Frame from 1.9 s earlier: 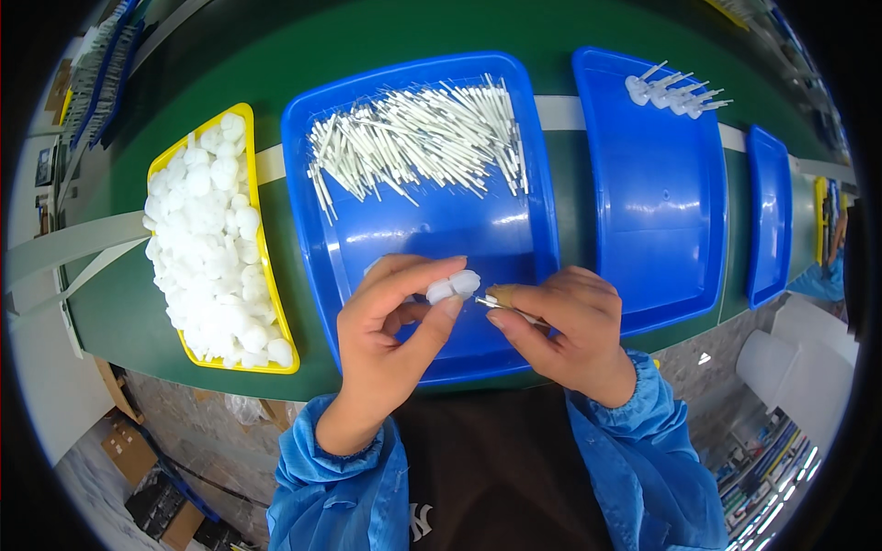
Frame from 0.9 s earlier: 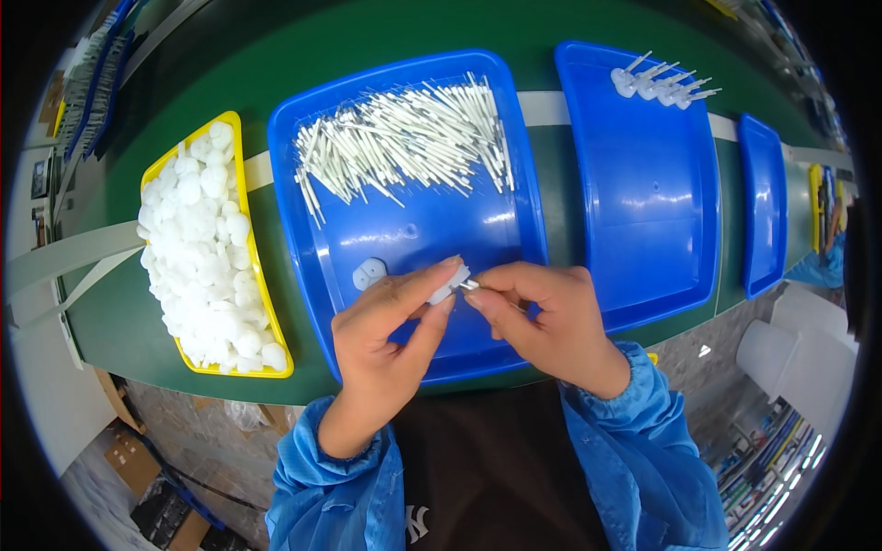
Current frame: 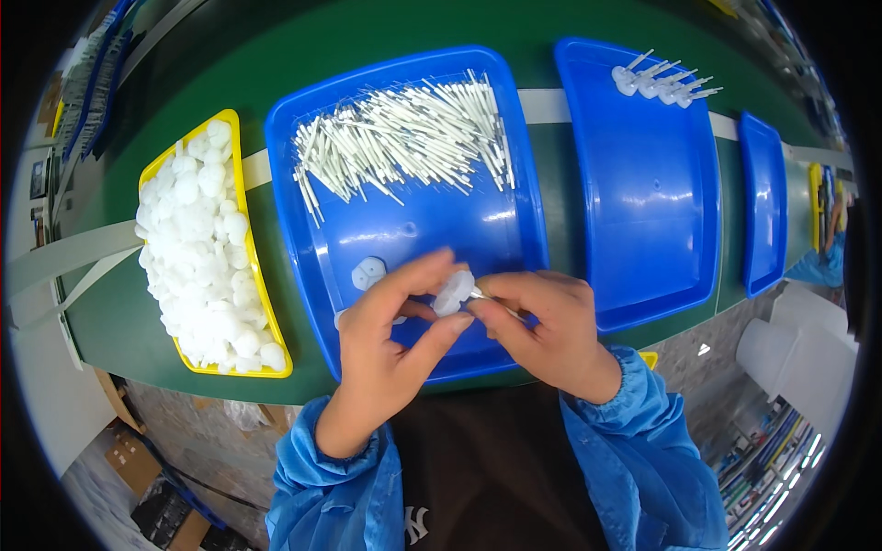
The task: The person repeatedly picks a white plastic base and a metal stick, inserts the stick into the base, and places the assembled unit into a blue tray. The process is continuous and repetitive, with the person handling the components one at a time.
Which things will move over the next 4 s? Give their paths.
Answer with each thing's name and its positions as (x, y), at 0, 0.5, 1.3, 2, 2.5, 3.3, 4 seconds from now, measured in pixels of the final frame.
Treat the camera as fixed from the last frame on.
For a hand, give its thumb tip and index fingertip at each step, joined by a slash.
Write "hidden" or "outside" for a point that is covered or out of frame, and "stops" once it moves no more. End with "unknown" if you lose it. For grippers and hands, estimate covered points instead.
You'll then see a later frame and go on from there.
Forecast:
white plastic base: (453, 292) (456, 305) (466, 316) (426, 307) (412, 277) (434, 281) (436, 293)
white stick with metal tip: (499, 306) hidden hidden (457, 355) (443, 336) (461, 325) (462, 318)
white stick with metal tip: hidden hidden hidden hidden (482, 301) (459, 286) (484, 299)
left hand: (470, 318)/(450, 259) (469, 330)/(457, 269) (474, 341)/(472, 286) (436, 319)/(433, 276) (420, 294)/(416, 246) (426, 299)/(433, 260) (434, 312)/(433, 267)
right hand: (474, 310)/(476, 291) (497, 324)/(473, 306) (513, 309)/(487, 282) (461, 147)/(468, 143) (471, 306)/(464, 284) (450, 310)/(460, 299) (455, 299)/(463, 291)

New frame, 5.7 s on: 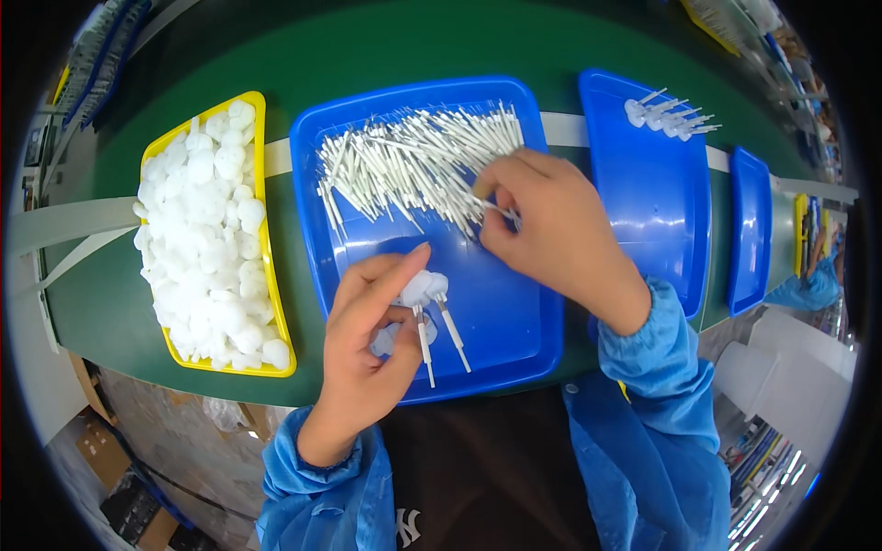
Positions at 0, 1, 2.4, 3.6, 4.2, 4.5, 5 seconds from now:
white plastic base: (422, 288) (456, 289) (460, 298) (492, 313) (503, 320) (501, 326) (401, 286)
white stick with metal tip: (425, 347) (476, 341) (478, 345) hidden hidden hidden (405, 349)
white stick with metal tip: (453, 335) (485, 327) (488, 343) hidden hidden hidden (418, 343)
white stick with metal tip: (493, 208) (498, 305) (481, 298) hidden hidden hidden (434, 338)
left hand: (414, 319)/(427, 256) (433, 308)/(454, 267) (440, 316)/(467, 275) (487, 327)/(502, 290) (489, 330)/(514, 293) (491, 338)/(514, 301) (399, 296)/(406, 257)
right hand: (497, 214)/(493, 199) (497, 322)/(498, 306) (480, 314)/(491, 305) (502, 323)/(502, 287) (501, 342)/(510, 296) (511, 325)/(513, 300) (518, 247)/(510, 230)

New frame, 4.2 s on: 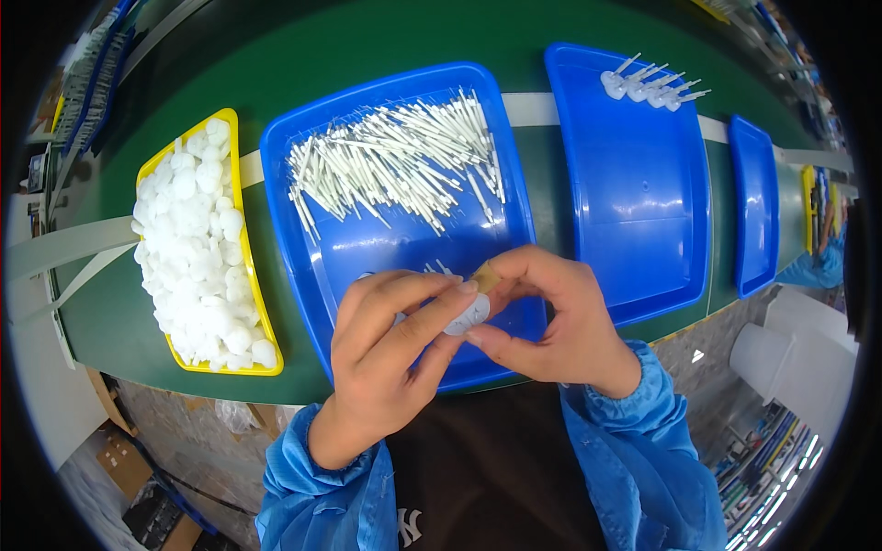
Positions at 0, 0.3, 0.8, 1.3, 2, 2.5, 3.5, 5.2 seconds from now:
white plastic base: (466, 313) (465, 320) (349, 291) (418, 289) (434, 290) (454, 280) (600, 88) (600, 88)
white plastic base: (364, 277) (364, 277) (364, 277) (364, 277) (364, 277) (364, 277) (364, 277) (393, 254)
white stick with metal tip: hidden hidden (372, 345) (436, 327) hidden hidden hidden hidden
white stick with metal tip: hidden hidden (385, 339) (452, 332) hidden hidden hidden hidden
white stick with metal tip: hidden hidden (399, 334) (465, 313) hidden hidden hidden hidden
left hand: (458, 324)/(472, 285) (463, 332)/(474, 292) (361, 294)/(367, 255) (398, 262)/(430, 246) (423, 296)/(432, 254) (419, 283)/(434, 251) (421, 331)/(430, 304) (409, 279)/(400, 231)
right hand: (470, 336)/(475, 288) (480, 318)/(481, 292) (489, 236)/(476, 219) (459, 288)/(453, 279) (455, 294)/(457, 282) (500, 277)/(491, 263) (603, 126)/(609, 119) (442, 287)/(450, 267)

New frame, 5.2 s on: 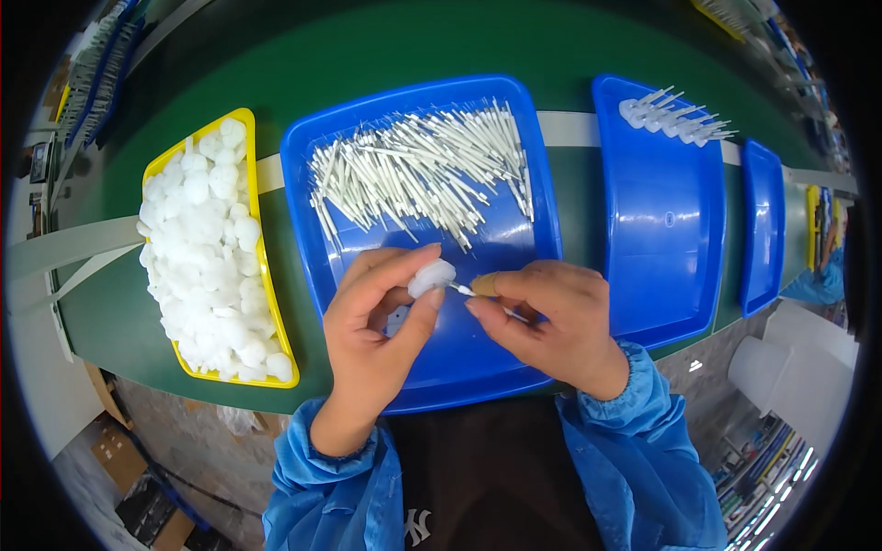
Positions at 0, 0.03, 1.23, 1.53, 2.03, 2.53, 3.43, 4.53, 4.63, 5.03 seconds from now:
white plastic base: (431, 278) (430, 276) (421, 270) (424, 273) (423, 285) (419, 279) (439, 285) (452, 317) (456, 318) (462, 324)
white stick with metal tip: (491, 302) (491, 301) (461, 287) (465, 283) (460, 299) (494, 311) (487, 299) hidden hidden hidden
left hand: (437, 298)/(431, 249) (437, 296)/(430, 247) (414, 286)/(414, 245) (423, 291)/(426, 250) (428, 299)/(421, 260) (426, 292)/(416, 256) (432, 304)/(438, 262) (468, 338)/(457, 285) (468, 341)/(465, 287) (472, 349)/(472, 282)
right hand: (470, 307)/(481, 289) (470, 307)/(481, 288) (467, 302)/(475, 286) (470, 302)/(480, 285) (468, 311)/(473, 293) (472, 319)/(482, 301) (462, 307)/(473, 296) (493, 336)/(479, 309) (497, 337)/(479, 316) (506, 347)/(486, 326)

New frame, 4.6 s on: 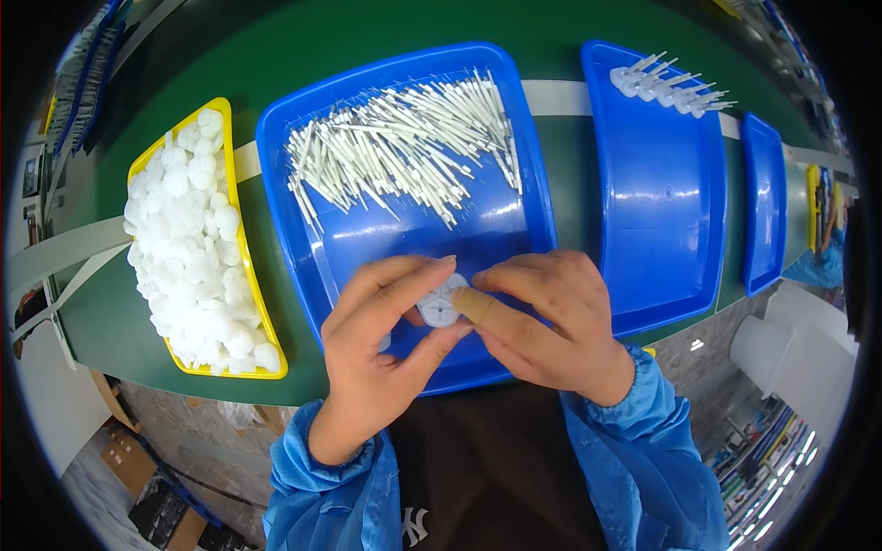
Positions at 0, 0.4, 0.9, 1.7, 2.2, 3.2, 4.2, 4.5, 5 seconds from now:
white plastic base: (441, 300) (448, 306) (428, 303) (424, 278) (422, 271) (440, 294) (458, 305) (425, 302) (405, 286)
white stick with metal tip: hidden hidden (440, 359) (450, 340) (458, 310) (473, 325) (448, 348) (440, 355) (416, 346)
white stick with metal tip: hidden hidden hidden (476, 285) (489, 293) (460, 289) (457, 335) (456, 350) (443, 334)
left hand: (457, 324)/(450, 267) (461, 333)/(456, 261) (437, 314)/(434, 275) (424, 295)/(421, 245) (416, 291)/(419, 242) (433, 313)/(441, 269) (460, 332)/(462, 268) (431, 316)/(436, 275) (402, 322)/(411, 250)
right hand: (488, 319)/(465, 297) (497, 329)/(474, 307) (467, 173)/(456, 156) (466, 298)/(473, 275) (475, 304)/(477, 282) (460, 301)/(464, 286) (496, 339)/(476, 309) (509, 240)/(508, 226) (486, 224)/(487, 208)

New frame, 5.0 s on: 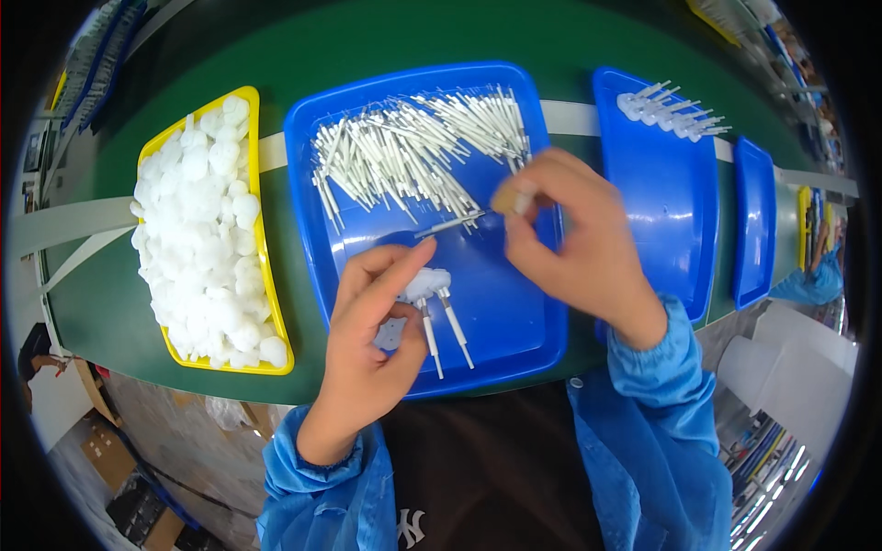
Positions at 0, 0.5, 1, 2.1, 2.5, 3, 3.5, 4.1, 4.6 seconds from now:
white plastic base: (423, 284) (458, 291) (446, 281) (470, 290) (472, 303) (476, 314) (483, 298) (473, 298) (468, 313)
white stick with metal tip: (431, 342) (460, 352) (472, 329) hidden hidden hidden hidden hidden hidden
white stick with metal tip: (458, 331) (489, 347) (484, 324) hidden hidden hidden hidden hidden hidden
white stick with metal tip: (522, 202) (516, 312) (506, 300) (499, 292) hidden hidden hidden hidden hidden
left hand: (416, 319)/(433, 248) (452, 318)/(465, 255) (436, 307)/(452, 258) (478, 321)/(474, 262) (482, 329)/(477, 268) (484, 339)/(488, 273) (457, 323)/(467, 261) (455, 315)/(470, 282) (443, 326)/(465, 286)
right hand: (503, 228)/(507, 213) (501, 317)/(505, 296) (488, 308)/(500, 293) (492, 304)/(499, 284) (509, 329)/(503, 303) (512, 336)/(499, 309) (508, 316)/(507, 291) (494, 314)/(493, 290) (489, 329)/(493, 310)

